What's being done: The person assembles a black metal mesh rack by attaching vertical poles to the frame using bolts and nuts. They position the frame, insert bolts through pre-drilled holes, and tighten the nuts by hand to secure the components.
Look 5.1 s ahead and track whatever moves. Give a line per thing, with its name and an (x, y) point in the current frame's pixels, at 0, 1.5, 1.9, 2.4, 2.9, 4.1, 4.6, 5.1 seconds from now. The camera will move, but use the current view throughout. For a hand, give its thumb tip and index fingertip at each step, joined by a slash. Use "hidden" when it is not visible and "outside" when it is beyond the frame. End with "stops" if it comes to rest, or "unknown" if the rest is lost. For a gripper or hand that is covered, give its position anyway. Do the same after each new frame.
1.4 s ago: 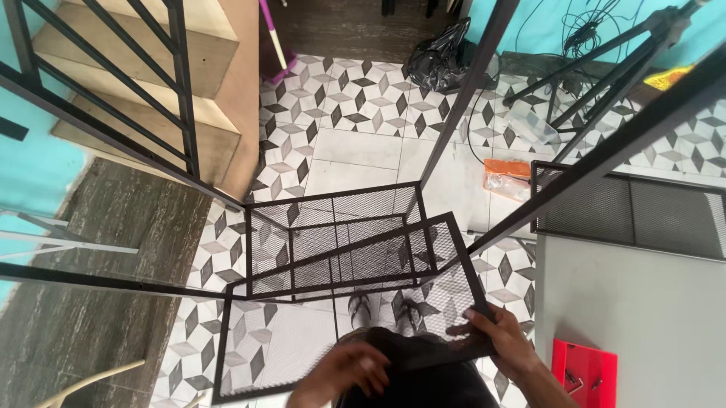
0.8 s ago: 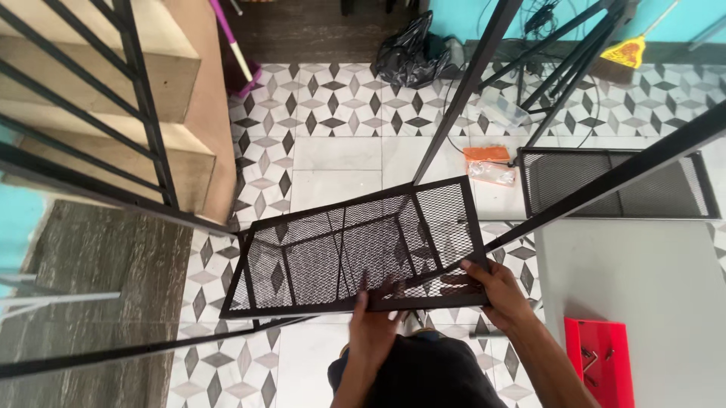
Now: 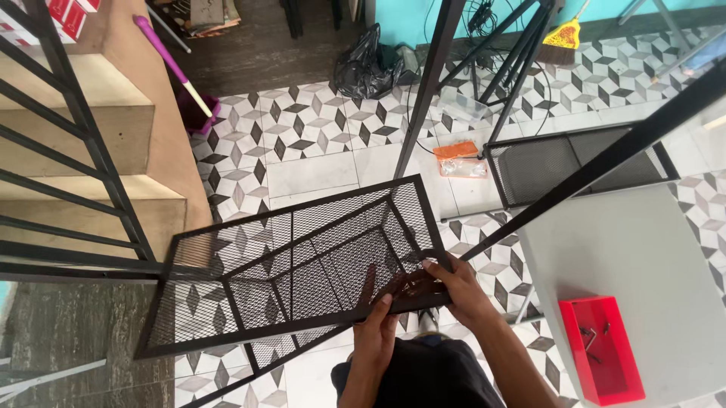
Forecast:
black mesh shelf panel: (297, 270) (310, 265) (301, 279) (315, 280) (319, 287) (352, 289) (345, 287) (336, 285)
left hand: (385, 297)/(389, 287) (325, 312)/(305, 295) (328, 292)/(321, 289) (337, 282)/(337, 278) (336, 285)/(341, 282) (358, 286)/(360, 286) (409, 258)/(423, 260) (404, 250)/(415, 253)
right hand: (427, 263)/(424, 263) (411, 247)/(423, 214) (439, 292)/(442, 251) (470, 285)/(465, 277) (464, 287)/(457, 286) (456, 249)/(432, 262) (470, 273)/(443, 274) (518, 327)/(504, 323)

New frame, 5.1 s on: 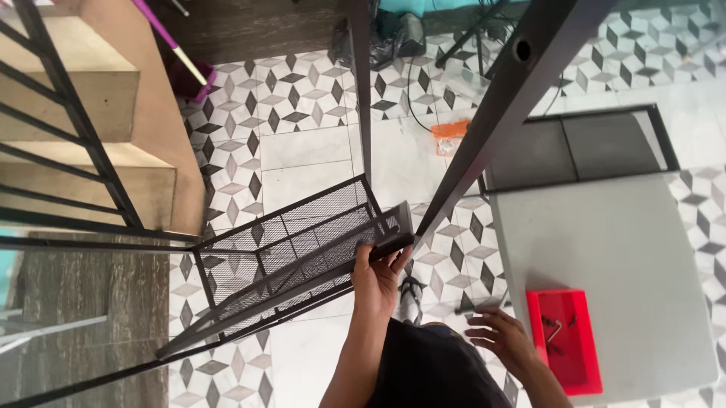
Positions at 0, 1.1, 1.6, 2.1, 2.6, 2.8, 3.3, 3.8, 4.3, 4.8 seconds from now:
black mesh shelf panel: (297, 278) (347, 265) (332, 274) (314, 276) (300, 278) (298, 278) (295, 281) (298, 279) (307, 273) (314, 267)
small black bolt: hidden hidden hidden hidden hidden hidden (436, 238) (432, 231) (428, 227) (421, 238)
left hand: (368, 244)/(380, 247) (348, 249)/(362, 247) (369, 245)/(377, 252) (361, 251)/(368, 254) (364, 253)/(375, 255) (363, 254)/(374, 254) (364, 250)/(377, 248) stops
right hand: (489, 318)/(477, 312) (557, 334)/(559, 322) (549, 337)/(550, 336) (541, 327)/(545, 314) (541, 321)/(545, 318) (545, 304)/(546, 300) (449, 237)/(443, 228) (440, 231)/(438, 222) (434, 232)/(433, 224) (431, 238)/(432, 230)

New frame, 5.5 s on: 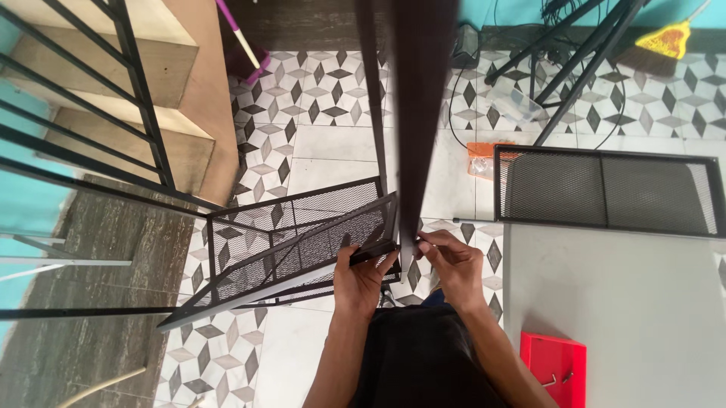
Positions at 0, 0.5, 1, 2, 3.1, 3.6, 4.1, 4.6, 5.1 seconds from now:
black mesh shelf panel: (289, 261) (269, 270) (265, 265) (230, 254) (224, 251) (226, 250) (225, 250) (224, 253) (232, 250)
right hand: (423, 248)/(419, 236) (429, 246)/(425, 241) (427, 248)/(423, 240) (427, 245)/(422, 244) (432, 247)/(421, 250) (426, 250)/(418, 255) stops

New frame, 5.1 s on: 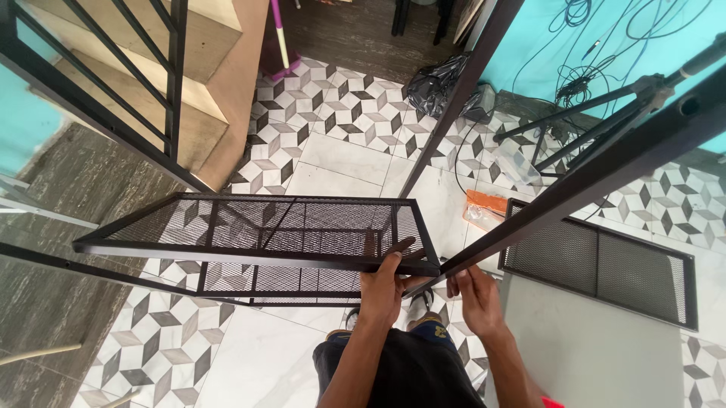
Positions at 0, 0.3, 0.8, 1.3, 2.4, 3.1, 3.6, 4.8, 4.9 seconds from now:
black mesh shelf panel: (270, 230) (265, 230) (266, 230) (268, 229) (268, 232) (277, 235) (284, 240) stops
left hand: (397, 253)/(410, 246) (397, 253)/(408, 245) (395, 252)/(408, 246) (396, 254)/(406, 247) (395, 253)/(408, 246) (394, 253)/(409, 246) (391, 252)/(405, 251) (328, 253)/(323, 249) (328, 252)/(321, 251)
right hand: (461, 265)/(450, 277) (462, 266)/(450, 277) (459, 268)/(444, 276) (460, 263)/(446, 276) (457, 262)/(443, 276) (458, 268)/(444, 282) (438, 283)/(444, 257) (456, 278)/(455, 266) (459, 277)/(457, 267)

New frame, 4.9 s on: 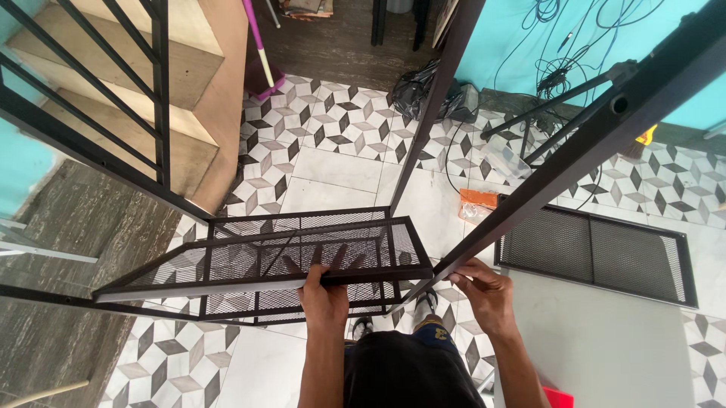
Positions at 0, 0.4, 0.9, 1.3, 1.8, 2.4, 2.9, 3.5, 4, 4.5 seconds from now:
black mesh shelf panel: (278, 258) (261, 246) (263, 245) (263, 245) (268, 245) (265, 243) (264, 244) (266, 245) (274, 256) (279, 262)
right hand: (451, 278)/(449, 269) (452, 275)/(450, 272) (455, 275)/(441, 279) (456, 273)/(444, 283) (452, 278)/(448, 271) (453, 280)/(448, 272) (452, 278)/(447, 274) (451, 274)/(447, 276) (457, 286)/(452, 274) (522, 348)/(515, 339)

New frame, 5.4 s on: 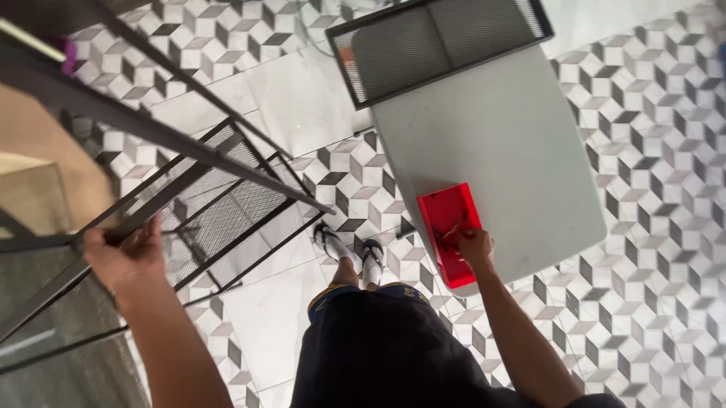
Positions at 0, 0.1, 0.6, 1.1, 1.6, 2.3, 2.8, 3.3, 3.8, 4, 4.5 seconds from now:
black mesh shelf panel: (119, 232) (120, 242) (111, 261) (96, 266) (67, 253) (59, 249) (61, 251) (57, 253) (64, 255) stops
silver hex key: (450, 232) (454, 238) (448, 215) (281, 177) (252, 168) (254, 177) (255, 187) (260, 175) (265, 183) (258, 185) (253, 169)
left hand: (99, 227)/(114, 214) (108, 224)/(121, 218) (123, 231)/(136, 236) (134, 234)/(144, 234) (129, 233)/(123, 238) (126, 238)/(119, 246) (124, 237)/(121, 246) (128, 240)/(116, 245) (133, 241)/(121, 245) stops
right hand: (458, 233)/(460, 238) (458, 230)/(460, 238) (449, 220)/(447, 213) (285, 179)/(283, 175) (255, 170)/(254, 168) (257, 178)/(252, 173) (257, 183)/(246, 175) (260, 167)/(255, 169) (274, 195)/(258, 188) (263, 188)/(247, 178) (246, 160)/(250, 163)

